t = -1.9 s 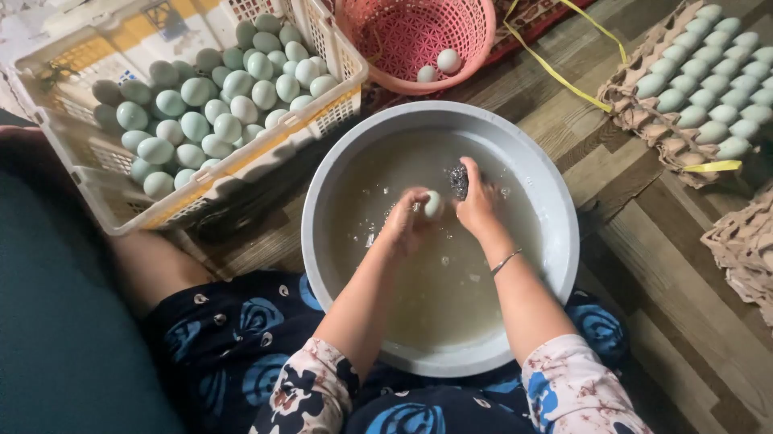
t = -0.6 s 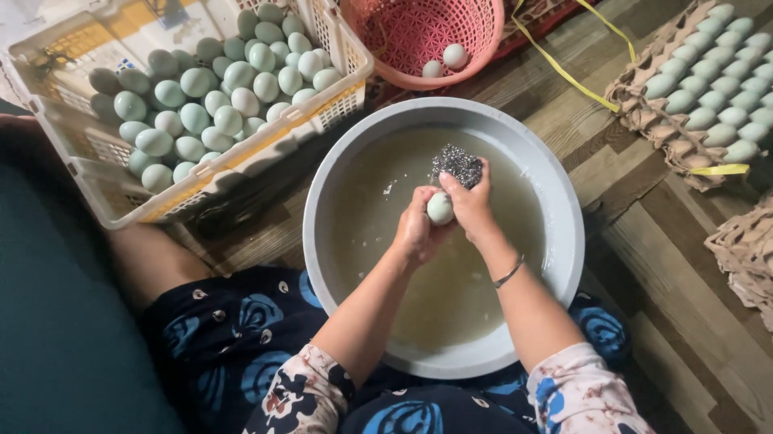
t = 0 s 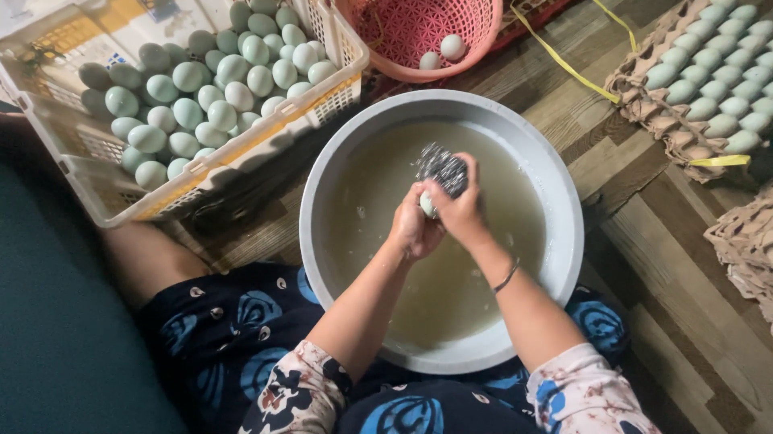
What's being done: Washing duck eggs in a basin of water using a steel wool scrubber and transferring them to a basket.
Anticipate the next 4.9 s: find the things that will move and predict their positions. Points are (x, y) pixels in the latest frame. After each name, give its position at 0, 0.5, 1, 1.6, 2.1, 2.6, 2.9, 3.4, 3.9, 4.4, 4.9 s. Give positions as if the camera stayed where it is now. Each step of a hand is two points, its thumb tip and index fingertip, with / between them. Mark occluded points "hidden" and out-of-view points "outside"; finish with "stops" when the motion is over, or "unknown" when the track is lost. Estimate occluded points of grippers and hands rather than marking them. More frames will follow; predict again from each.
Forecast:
steel wool scrubber: (443, 170) (457, 165) (442, 173) (441, 175) (455, 162) (461, 179) (441, 176) (451, 167) (458, 165) (451, 165) (467, 159)
right hand: (430, 181)/(459, 155) (444, 170)/(466, 157) (430, 187)/(455, 156) (426, 191)/(454, 159) (440, 176)/(469, 154) (454, 199)/(467, 166) (428, 192)/(459, 166) (438, 180)/(470, 158) (442, 177)/(474, 158) (435, 178)/(463, 151) (449, 180)/(485, 160)

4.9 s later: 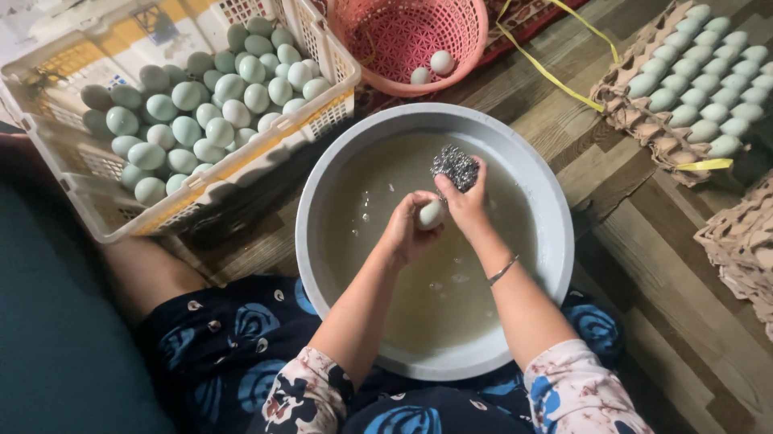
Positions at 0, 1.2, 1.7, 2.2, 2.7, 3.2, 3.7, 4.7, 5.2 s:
steel wool scrubber: (455, 168) (425, 190) (448, 174) (454, 172) (451, 194) (437, 176) (445, 177) (466, 167) (492, 160)
left hand: (426, 196)/(434, 196) (415, 190)/(422, 192) (423, 192)/(424, 200) (430, 189)/(426, 195) (417, 190)/(417, 190) (423, 188)/(429, 191) (420, 187)/(425, 195) (443, 228)/(438, 217) (442, 229)/(451, 223)
right hand: (439, 188)/(473, 168) (411, 204)/(441, 175) (437, 182)/(455, 167) (437, 185)/(467, 161) (450, 213)/(453, 180) (426, 186)/(451, 169) (426, 190)/(445, 175) (449, 180)/(480, 156) (474, 166)/(505, 150)

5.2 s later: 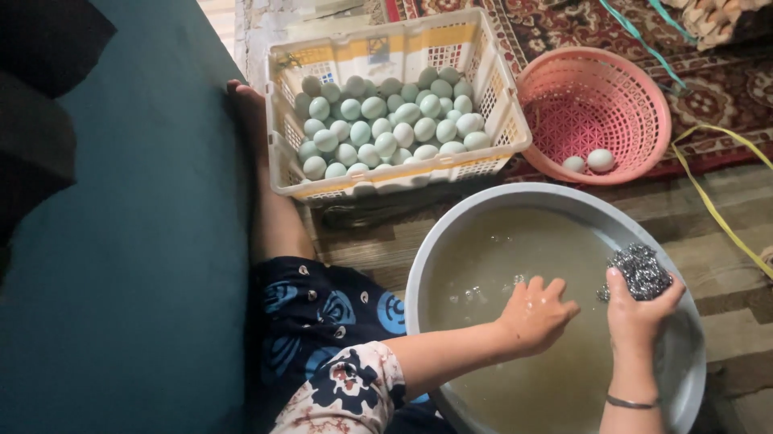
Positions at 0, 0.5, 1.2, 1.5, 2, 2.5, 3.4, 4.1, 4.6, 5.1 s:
steel wool scrubber: (639, 272) (647, 275) (644, 274) (645, 277) (643, 276) (591, 279) (558, 306) (571, 293) (576, 275) (606, 274)
pale green duck egg: hidden hidden (400, 82) (398, 88) (398, 96) stops
pale green duck egg: hidden hidden hidden hidden hidden hidden hidden (514, 283) (535, 272) (549, 280)
left hand: (554, 313)/(565, 312) (569, 306)/(562, 305) (419, 87)/(407, 71) (408, 92)/(400, 83) (401, 92)/(398, 87) (540, 204)/(540, 200) (488, 309)/(496, 288) (510, 273)/(523, 271) (535, 252)/(549, 268) (537, 269)/(563, 259)
right hand: (615, 269)/(658, 270) (622, 270)/(668, 269) (620, 273)/(661, 270) (619, 278)/(655, 272) (619, 277)/(653, 270) (573, 289)/(600, 272) (531, 318)/(568, 292) (555, 305)/(578, 270) (558, 275)/(585, 269) (592, 264)/(632, 273)

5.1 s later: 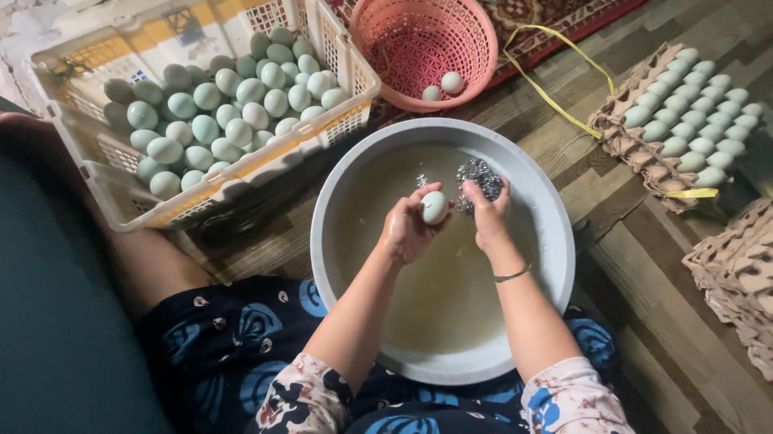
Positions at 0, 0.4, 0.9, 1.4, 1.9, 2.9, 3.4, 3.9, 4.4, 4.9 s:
steel wool scrubber: (478, 183) (465, 190) (453, 191) (445, 192) (457, 189) (447, 190) (453, 183) (474, 179) (465, 189) (441, 199)
pale green duck egg: (434, 207) (417, 212) (434, 222) (430, 217) (436, 221) (430, 220) (433, 225) (435, 220) (425, 210) hidden
left hand: (420, 202)/(439, 184) (408, 194)/(423, 193) (431, 202)/(438, 207) (435, 197)/(442, 209) (433, 202)/(441, 209) (408, 193)/(431, 204) (404, 197)/(434, 207) (406, 185)/(441, 207) (416, 194)/(432, 202) (423, 197)/(440, 207)
right hand: (464, 179)/(498, 174) (449, 191)/(477, 177) (441, 196)/(466, 182) (433, 201)/(461, 179) (441, 198)/(465, 181) (435, 202)/(464, 183) (434, 195)/(456, 175) (452, 187)/(489, 170) (450, 194)/(479, 178) (426, 211)/(457, 188)

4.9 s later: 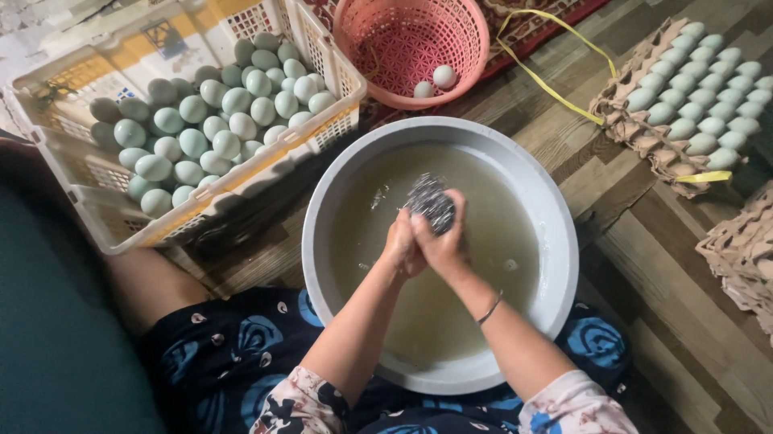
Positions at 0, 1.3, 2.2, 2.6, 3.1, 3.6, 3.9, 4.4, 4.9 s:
steel wool scrubber: (431, 205) (455, 179) (432, 199) (441, 189) (446, 193) (442, 188) (437, 193) (451, 200) (429, 205)
left hand: (413, 202)/(431, 212) (414, 199)/(428, 195) (411, 199)/(428, 211) (417, 200)/(428, 206) (419, 200)/(435, 205) (417, 201)/(427, 205) (419, 204)/(426, 212) (413, 199)/(419, 205) (415, 192)/(433, 203)
right hand: (416, 218)/(448, 192) (437, 193)/(470, 166) (418, 213)/(451, 185) (429, 198)/(456, 178) (433, 205)/(465, 188) (429, 199)/(459, 178) (424, 203)/(455, 182) (449, 220)/(452, 183) (415, 216)/(442, 186)

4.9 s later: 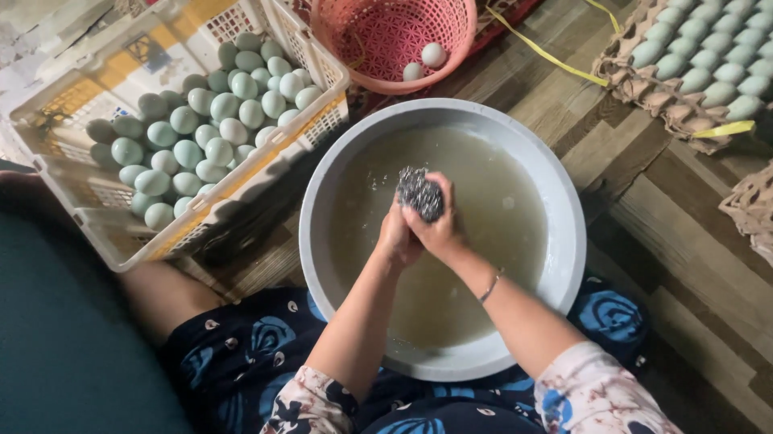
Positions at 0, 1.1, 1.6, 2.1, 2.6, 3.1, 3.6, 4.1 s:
steel wool scrubber: (420, 194) (439, 172) (423, 186) (444, 174) (422, 191) stops
left hand: (406, 182)/(426, 191) (408, 193)/(427, 194) (411, 187)/(428, 196) (425, 202)/(428, 208) (398, 183)/(411, 195) (410, 192)/(430, 207) (415, 197)/(429, 208) (402, 189)/(426, 203)
right hand: (407, 206)/(432, 172) (428, 181)/(451, 163) (410, 200)/(439, 166) (431, 184)/(455, 163) (412, 208)/(434, 176) (417, 192)/(436, 171) (423, 197)/(444, 173) (413, 198)/(433, 171)

